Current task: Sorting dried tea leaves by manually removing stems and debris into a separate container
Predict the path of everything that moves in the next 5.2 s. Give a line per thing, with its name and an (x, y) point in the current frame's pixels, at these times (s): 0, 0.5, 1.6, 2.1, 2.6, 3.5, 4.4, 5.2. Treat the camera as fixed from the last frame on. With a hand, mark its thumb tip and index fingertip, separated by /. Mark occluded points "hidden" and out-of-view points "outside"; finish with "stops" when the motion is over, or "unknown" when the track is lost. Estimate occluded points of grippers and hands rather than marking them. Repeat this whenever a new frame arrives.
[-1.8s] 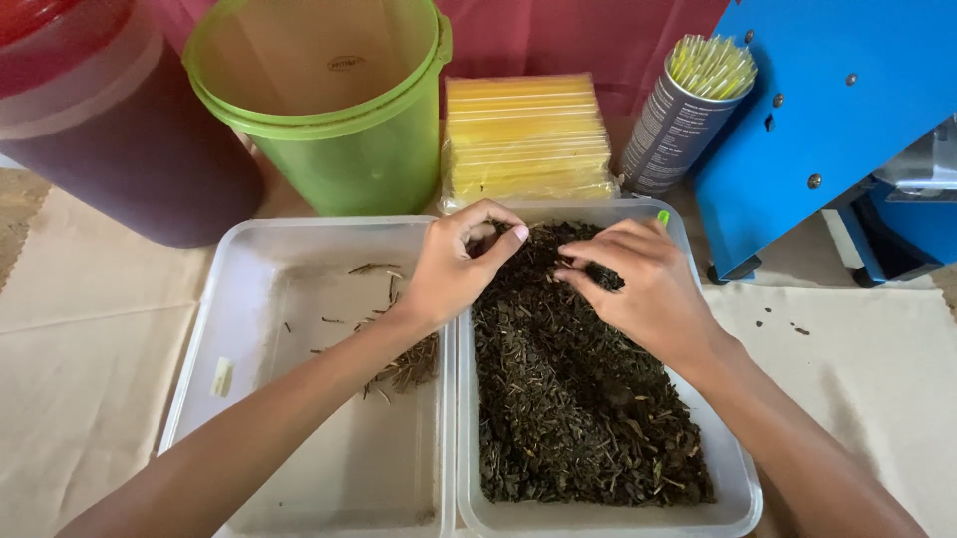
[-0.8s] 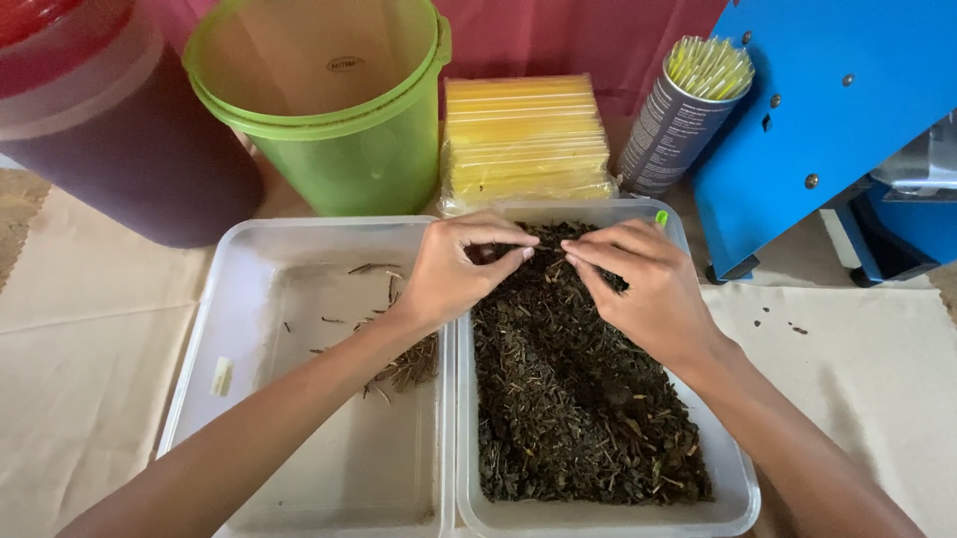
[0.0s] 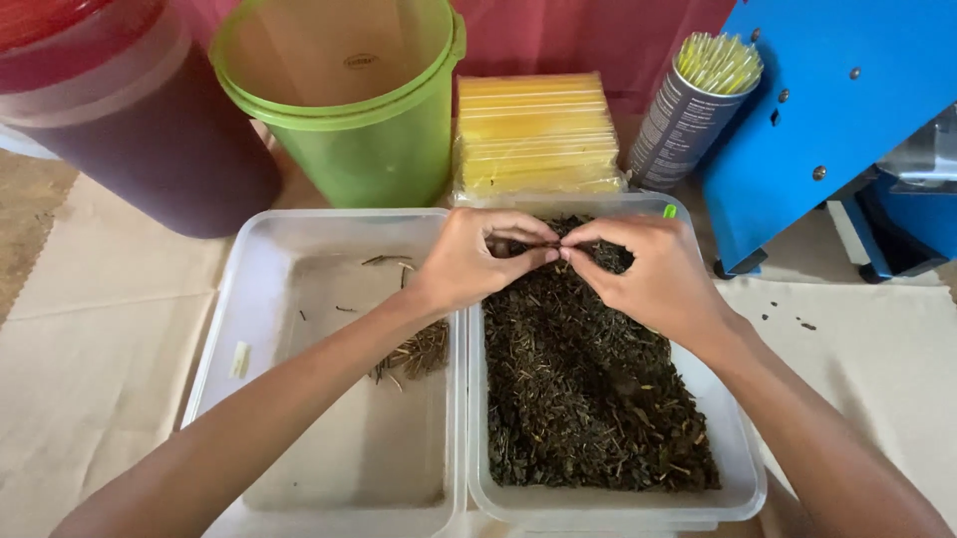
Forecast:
green plastic scoop: (668, 215) (668, 215) (668, 215) (645, 281) (646, 239) (625, 253) (616, 267) (565, 357)
short brown tea stem: (558, 248) (462, 272) hidden hidden hidden hidden hidden hidden
left hand: (552, 252)/(561, 235) (456, 272)/(461, 261) (549, 297)/(562, 291) (530, 308)/(546, 300) (551, 303)/(558, 290) (570, 303)/(572, 287) (551, 267)/(556, 259) (524, 241)/(536, 215)
right hand: (568, 250)/(563, 245) (472, 280)/(464, 270) (631, 250)/(688, 282) (625, 260)/(650, 260) (633, 224)/(645, 221) (614, 227)/(640, 243) (598, 240)/(598, 244) (563, 359)/(547, 368)

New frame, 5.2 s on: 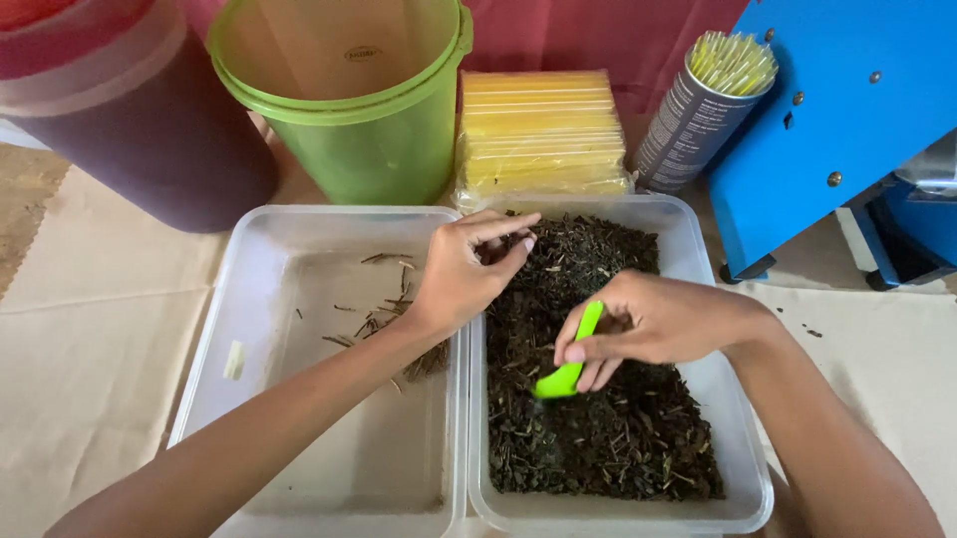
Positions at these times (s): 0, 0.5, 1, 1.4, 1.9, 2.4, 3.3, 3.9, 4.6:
green plastic scoop: (571, 362) (632, 271) (682, 272) (664, 219) (620, 222) (604, 251) (654, 347) (624, 280) (614, 272)
left hand: (528, 240)/(541, 214) (530, 244)/(545, 229) (531, 251)/(542, 225) (542, 243)/(544, 233) (533, 231)/(541, 234) (518, 221)/(518, 234) (524, 230)/(531, 233) (531, 235)/(538, 236) (527, 235)/(539, 236)
right hand: (567, 362)/(550, 371) (635, 258)/(622, 256) (679, 248)/(653, 217) (679, 213)/(669, 200) (626, 220)/(612, 215) (620, 268)/(593, 253) (661, 356)/(631, 349) (634, 290)/(605, 288) (612, 269)/(607, 245)

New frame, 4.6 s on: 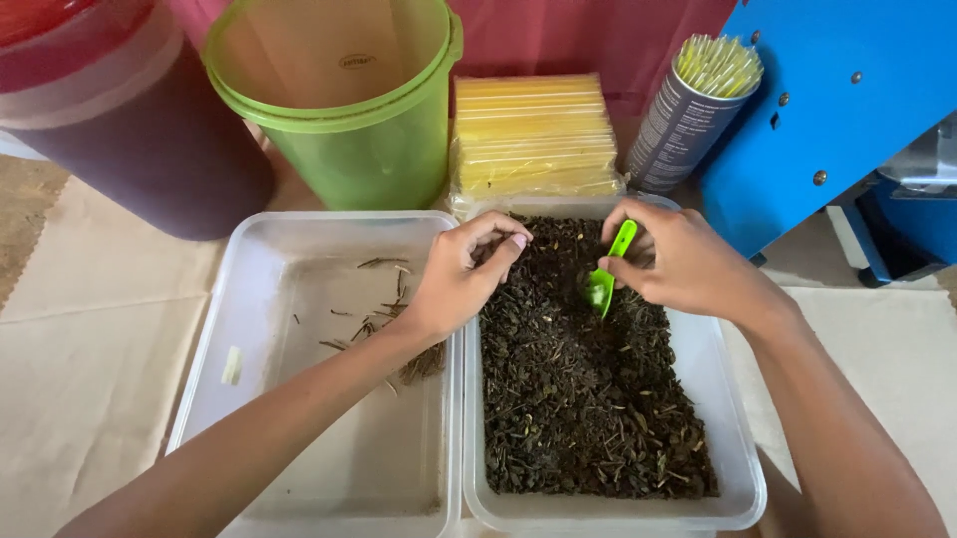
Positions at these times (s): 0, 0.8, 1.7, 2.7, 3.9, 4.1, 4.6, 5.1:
green plastic scoop: (607, 272) (591, 228) (620, 253) (627, 241) stops
thin brown tea stem: hidden hidden hidden (575, 249) (557, 251) (552, 254) (547, 264) (547, 264)
left hand: (520, 237)/(532, 238) (505, 224)/(513, 232) (523, 251)/(532, 248) (523, 245)/(537, 236) (534, 251)/(538, 236) (539, 258)/(544, 232) (539, 271)/(545, 252) (536, 271)/(548, 248)
right hand: (605, 270)/(600, 246) (622, 229)/(612, 203) (614, 237)/(617, 166) (599, 250)/(596, 247) (579, 254)/(571, 255) (574, 252)/(568, 253) (561, 268)/(549, 267) (560, 268)/(549, 270)

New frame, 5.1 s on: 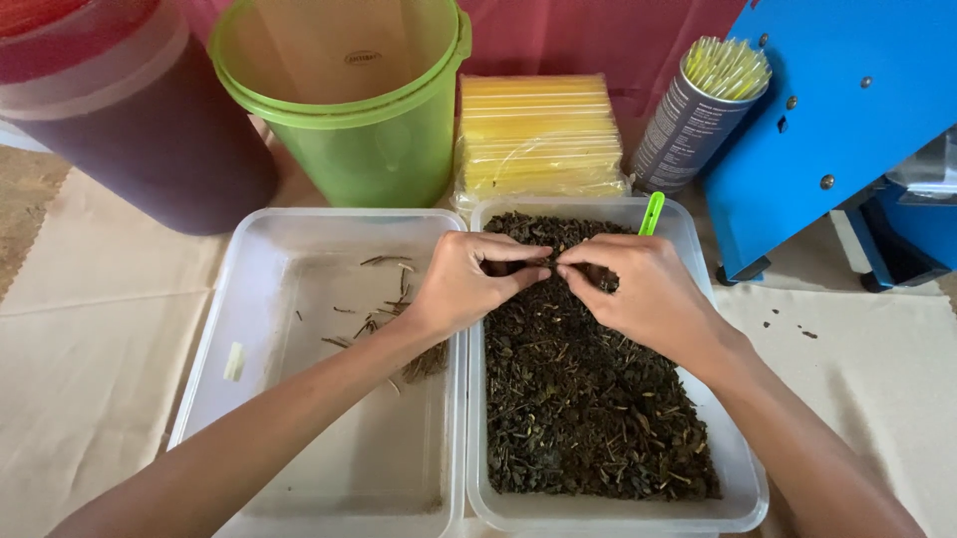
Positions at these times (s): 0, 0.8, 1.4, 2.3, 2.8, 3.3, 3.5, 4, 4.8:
green plastic scoop: (648, 229) (648, 229) (648, 229) (648, 229) (648, 229) (635, 207) (627, 234) (630, 306) (624, 216)
thin brown tea stem: (553, 265) (557, 258) (472, 262) hidden hidden hidden hidden hidden hidden
left hand: (542, 271)/(554, 249) (537, 264)/(552, 256) (466, 266)/(477, 246) (471, 254)/(468, 252) (566, 254)/(548, 298) (560, 246)/(506, 284) (552, 243)/(542, 282) (533, 234)/(532, 274) (541, 222)/(524, 282)
right hand: (565, 269)/(554, 270) (572, 266)/(560, 263) (482, 276)/(473, 269) (491, 305)/(476, 295) (614, 243)/(648, 256) (636, 208)/(639, 207) (623, 250)/(631, 250) (615, 288)/(601, 246) (637, 200)/(620, 187)

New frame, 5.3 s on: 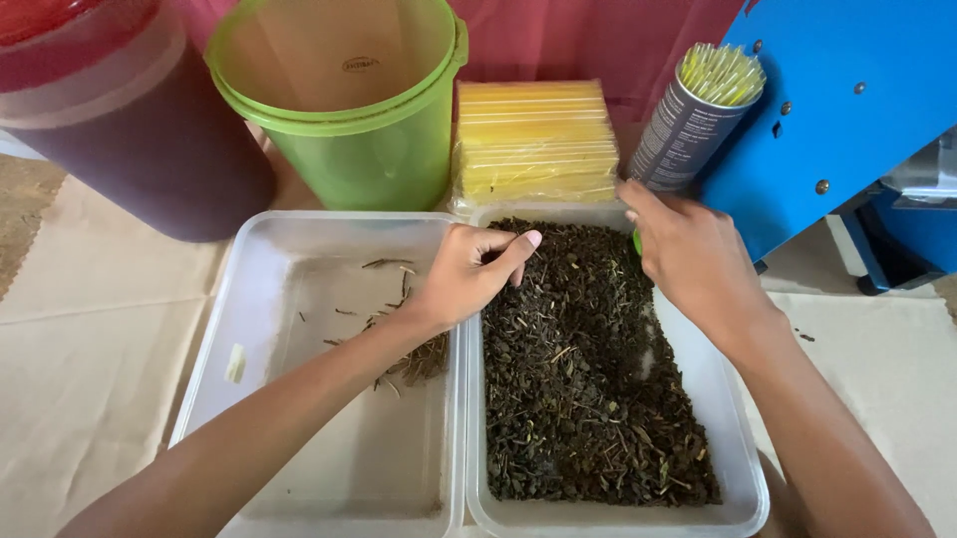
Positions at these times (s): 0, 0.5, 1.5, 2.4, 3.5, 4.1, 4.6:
green plastic scoop: (637, 236) (625, 285) (608, 287) stops
left hand: (538, 231)/(520, 290) (538, 231)/(521, 287) (537, 232)/(532, 281) (539, 253)/(548, 247) (539, 253)/(543, 246) (540, 255)/(548, 253) (538, 259)/(550, 254)
right hand: (644, 222)/(606, 187) (612, 266)/(605, 233) (568, 284)/(561, 287) (598, 250)/(574, 244) (578, 242)/(571, 227) (577, 245)/(566, 238) (577, 251)/(566, 244)

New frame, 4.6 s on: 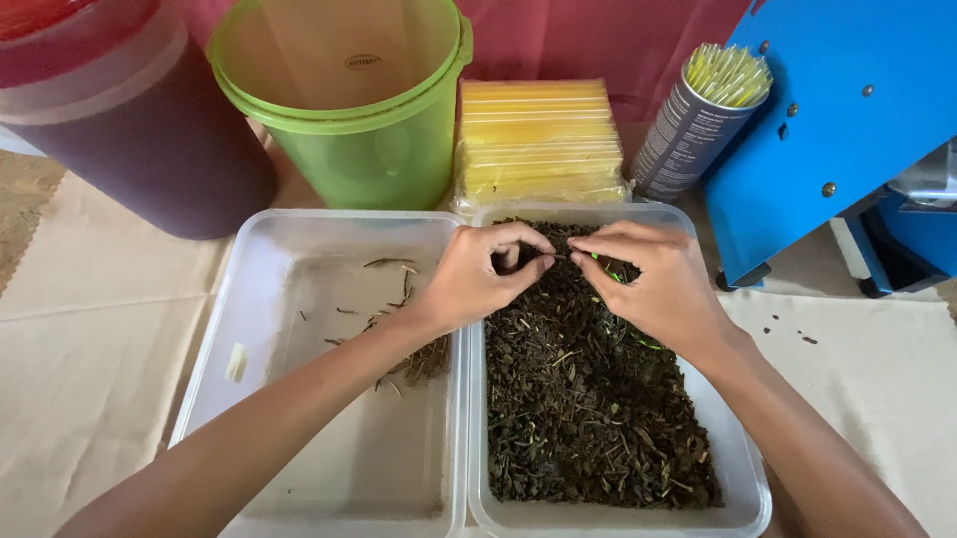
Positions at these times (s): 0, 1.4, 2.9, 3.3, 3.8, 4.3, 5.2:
green plastic scoop: (610, 278) (610, 278) (610, 278) (610, 278) (610, 278) (646, 305) (655, 286)
thin dark tea stem: (562, 253) (557, 260) (411, 312) hidden hidden hidden hidden
left hand: (542, 260)/(554, 255) (549, 260)/(557, 257) (408, 327)/(409, 319) (459, 298)/(468, 287) (558, 279)/(564, 268) (573, 262)/(569, 265) (557, 262)/(562, 242)
right hand: (582, 252)/(571, 245) (572, 269)/(562, 267) (419, 317)/(419, 305) (490, 287)/(480, 272) (638, 282)/(618, 277) (621, 290)/(614, 260) (633, 272)/(643, 277)

